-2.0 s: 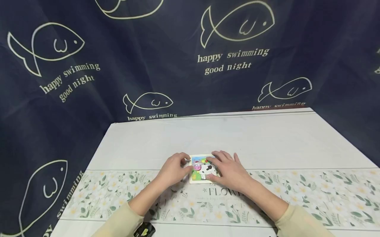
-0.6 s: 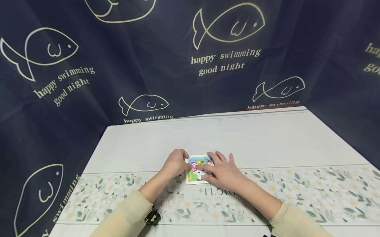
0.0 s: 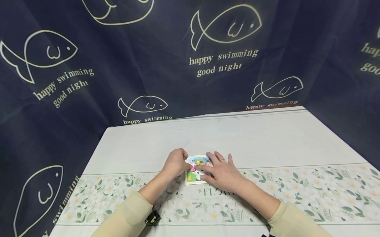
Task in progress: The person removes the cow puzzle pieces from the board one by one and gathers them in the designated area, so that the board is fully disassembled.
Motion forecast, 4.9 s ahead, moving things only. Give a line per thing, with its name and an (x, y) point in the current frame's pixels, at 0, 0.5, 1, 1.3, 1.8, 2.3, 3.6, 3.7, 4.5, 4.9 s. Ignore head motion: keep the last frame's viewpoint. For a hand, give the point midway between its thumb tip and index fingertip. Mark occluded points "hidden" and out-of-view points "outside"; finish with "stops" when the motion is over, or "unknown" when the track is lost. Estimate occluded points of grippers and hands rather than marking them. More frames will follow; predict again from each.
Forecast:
blue puzzle piece with cow's head top: (191, 161) (192, 161) (189, 160) (180, 161) (166, 163) (154, 165) (148, 166) stops
left hand: (193, 164) (193, 159) (190, 159) (181, 159) (167, 161) (154, 164) (148, 163) (150, 162) (170, 160) (185, 160)

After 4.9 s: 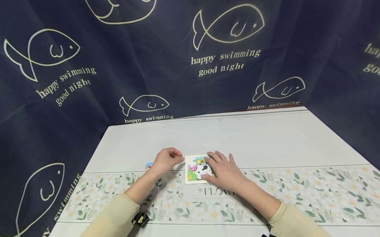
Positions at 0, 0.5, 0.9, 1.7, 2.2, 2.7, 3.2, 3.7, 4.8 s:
puzzle piece with sky and trees: (200, 160) (200, 160) (200, 160) (200, 160) (200, 159) (200, 160) (199, 159) (193, 159) (164, 163)
left hand: (186, 159) (197, 163) (199, 163) (198, 163) (198, 161) (198, 161) (197, 160) (191, 159) (161, 164)

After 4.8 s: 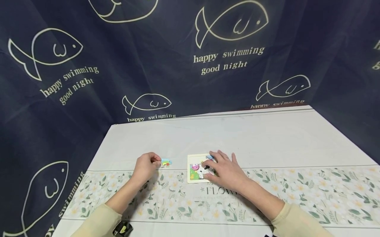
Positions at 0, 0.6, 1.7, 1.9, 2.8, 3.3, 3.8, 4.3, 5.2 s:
blue puzzle piece with windmill: (210, 158) (210, 158) (210, 158) (210, 158) (210, 158) (210, 158) (210, 157) (209, 157) (191, 159)
left hand: (163, 163) (159, 165) (172, 153) (181, 153) (208, 160) (209, 159) (212, 157) (211, 158) (191, 159)

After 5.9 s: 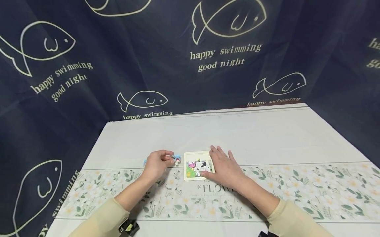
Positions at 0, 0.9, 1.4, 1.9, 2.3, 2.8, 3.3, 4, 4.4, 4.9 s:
puzzle piece with pink cow snout: (191, 165) (191, 165) (191, 165) (191, 165) (191, 165) (191, 165) (191, 164) (190, 163) (184, 164) (166, 166)
left hand: (177, 159) (174, 161) (177, 160) (188, 163) (194, 165) (194, 167) (192, 165) (191, 161) (184, 160) (167, 164)

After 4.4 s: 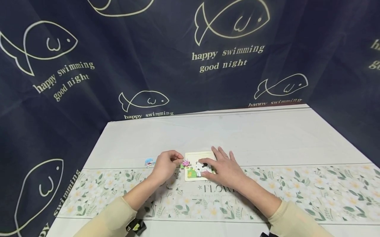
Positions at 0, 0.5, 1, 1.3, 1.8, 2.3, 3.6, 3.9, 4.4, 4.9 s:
puzzle piece with pink cow snout: (185, 164) (167, 167) (153, 171) (147, 173) stops
left hand: (186, 161) (168, 164) (153, 168) (147, 170) (148, 170) (155, 166) (203, 165) (206, 164) stops

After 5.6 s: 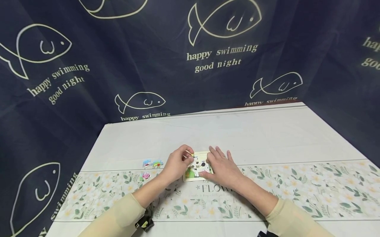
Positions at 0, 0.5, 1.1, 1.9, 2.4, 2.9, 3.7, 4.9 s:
white puzzle piece with cow's body: (195, 163) (182, 164) (162, 169) (157, 175) stops
left hand: (197, 157) (184, 159) (164, 166) (159, 173) (161, 171) (177, 167) (203, 164) (207, 163)
right hand: (208, 170) (208, 170) (208, 170) (208, 170) (208, 170) (209, 170) (209, 161) unknown

